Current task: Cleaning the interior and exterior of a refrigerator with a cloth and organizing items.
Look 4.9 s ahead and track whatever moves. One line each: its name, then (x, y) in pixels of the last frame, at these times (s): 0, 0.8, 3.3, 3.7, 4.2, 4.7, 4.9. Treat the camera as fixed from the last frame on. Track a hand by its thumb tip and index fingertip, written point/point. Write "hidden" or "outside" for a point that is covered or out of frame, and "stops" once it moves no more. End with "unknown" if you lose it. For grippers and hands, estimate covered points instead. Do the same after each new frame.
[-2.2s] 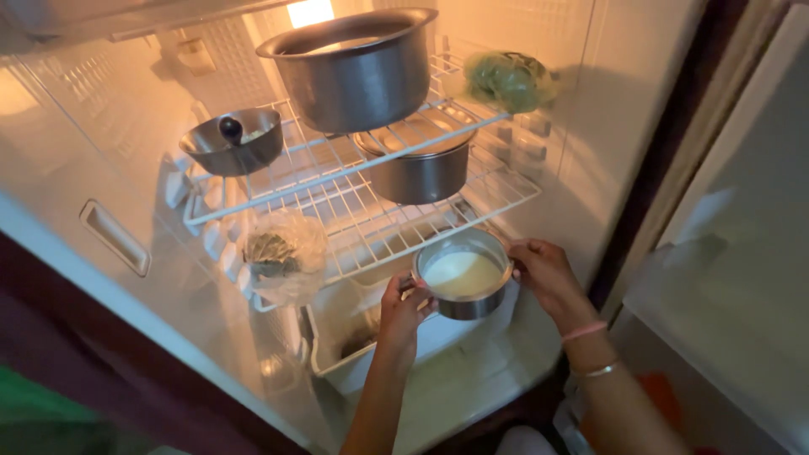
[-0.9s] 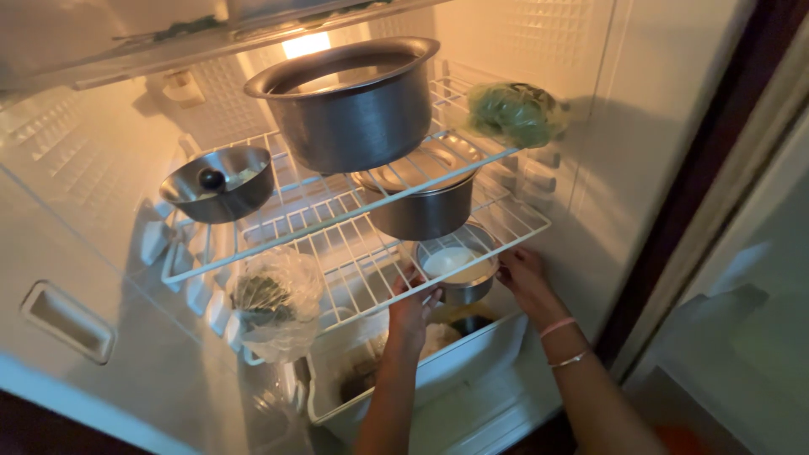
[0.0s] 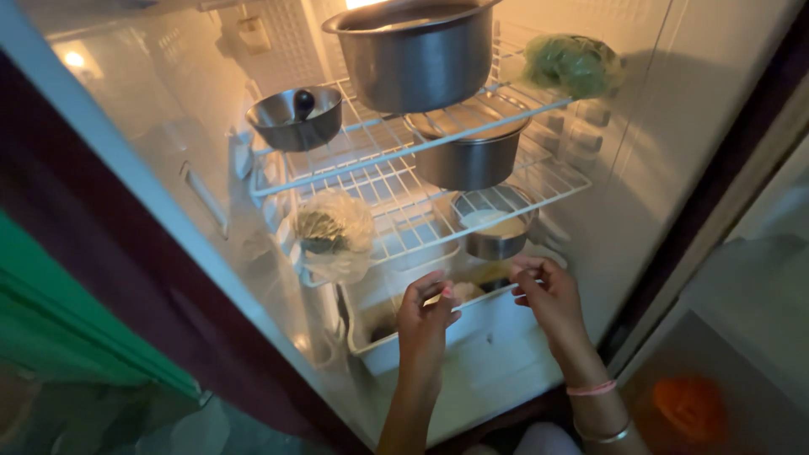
left hand: (449, 292)/(442, 276) (455, 368)/(436, 339) unknown
right hand: (520, 274)/(516, 263) (626, 350)/(614, 334) unknown

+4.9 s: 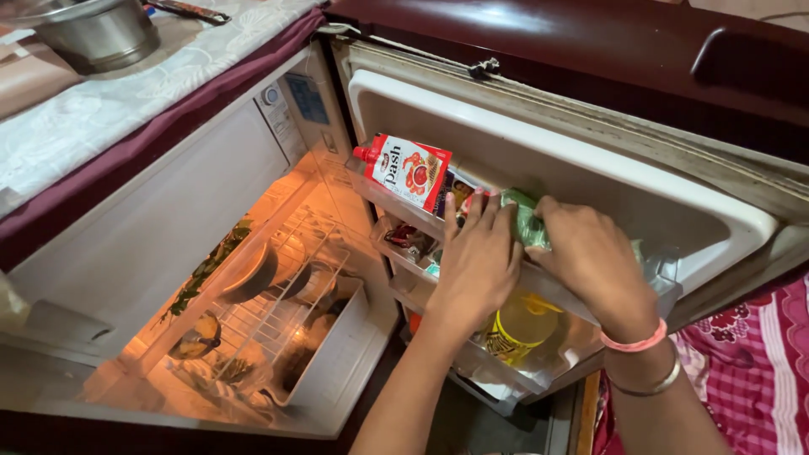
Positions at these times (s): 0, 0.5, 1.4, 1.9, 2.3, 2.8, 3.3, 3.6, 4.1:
green plastic bag of vegetables: (527, 224) (509, 217) (467, 260) stops
white cleaning cloth: hidden outside outside outside (65, 347) (314, 108) (233, 143) (18, 294) (297, 151)
left hand: (519, 242)/(506, 201) (488, 217)/(465, 180) (217, 328)/(198, 307) (11, 444)/outside outside outside outside outside (139, 270)/(134, 267)
right hand: (531, 252)/(548, 220) (513, 241)/(526, 198) (38, 286)/(27, 196) outside (56, 358)/(26, 305) (280, 90)/(306, 71) (199, 153)/(218, 115) (3, 335)/outside (282, 189)/(272, 126)

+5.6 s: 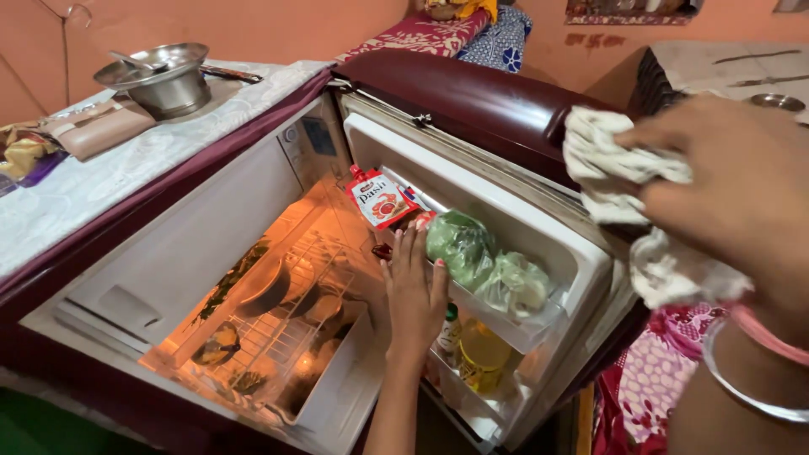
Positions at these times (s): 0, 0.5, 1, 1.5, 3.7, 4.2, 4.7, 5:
white cleaning cloth: (626, 190) (653, 108) (369, 244) (386, 303) (320, 99) (327, 112) (136, 290) outside
maroon refrigerator door: (493, 240) (503, 263) (399, 302) (370, 318) (236, 299) (221, 315) (191, 345) (212, 344)
left hand: (440, 262)/(420, 226) (500, 346)/(462, 277) outside/(385, 345) outside/(347, 372) outside unknown
right hand: (650, 201)/(641, 157) (646, 140)/(652, 75) (416, 255)/(387, 207) (431, 293)/(407, 265) (333, 135)/(320, 96) (335, 118)/(328, 83) (196, 338)/(112, 299) outside

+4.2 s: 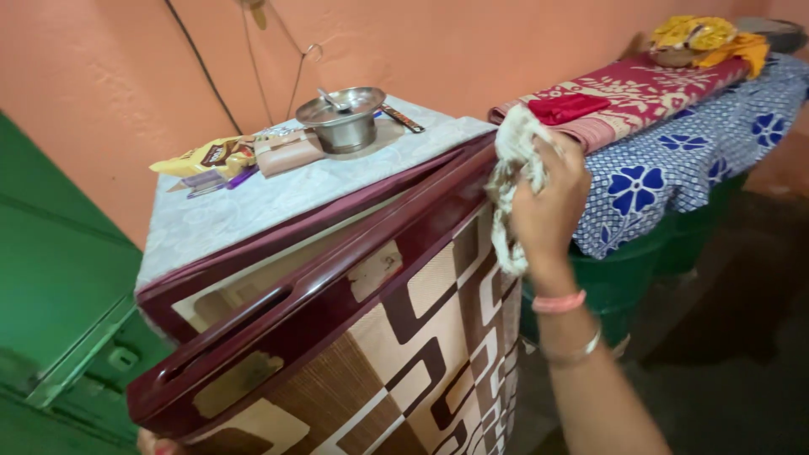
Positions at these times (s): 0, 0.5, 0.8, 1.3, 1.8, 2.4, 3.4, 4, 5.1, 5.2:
white cleaning cloth: (518, 171) (341, 288) (210, 419) (328, 293) (192, 400) (238, 338) outside outside (321, 278) (254, 313)
maroon refrigerator door: (385, 317) (377, 331) (428, 318) (449, 332) (475, 313) (455, 320) (455, 309) (594, 330) stops
right hand: (524, 177)/(527, 145) (366, 339)/(327, 290) outside/(125, 430) (357, 355)/(323, 300) (180, 438)/(137, 409) (252, 400)/(210, 333) outside outside (322, 308)/(331, 264) (268, 355)/(247, 318)

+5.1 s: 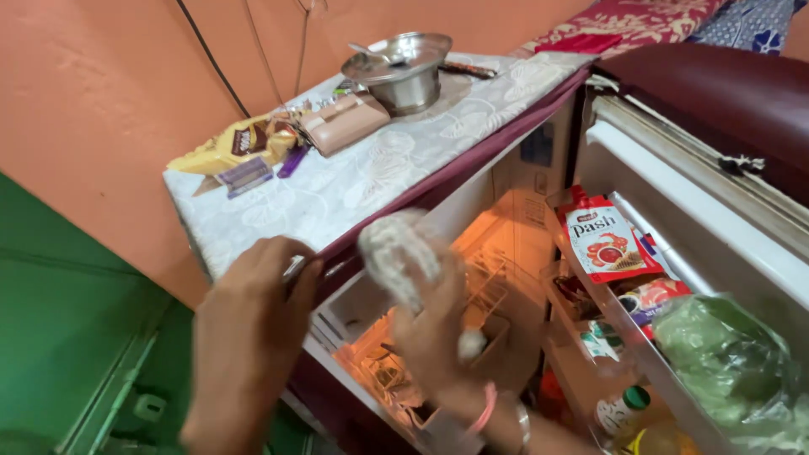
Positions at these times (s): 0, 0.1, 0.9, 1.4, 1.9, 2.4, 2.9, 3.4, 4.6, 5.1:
white cleaning cloth: (402, 259) (328, 318) (359, 342) (353, 439) (339, 428) (390, 437) (396, 427) (425, 444) hidden hidden
left hand: (313, 261)/(300, 258) (280, 286)/(265, 278) (252, 389)/(236, 374) (268, 431)/(268, 415) outside/(301, 444) outside/(353, 454) outside/(382, 450) outside/(398, 449) outside unknown
right hand: (406, 297)/(416, 240) (357, 367)/(325, 328) (354, 364)/(334, 337) outside (348, 449)/(319, 446) outside/(372, 454) (401, 438)/(384, 435) (432, 453)/(417, 444) unknown

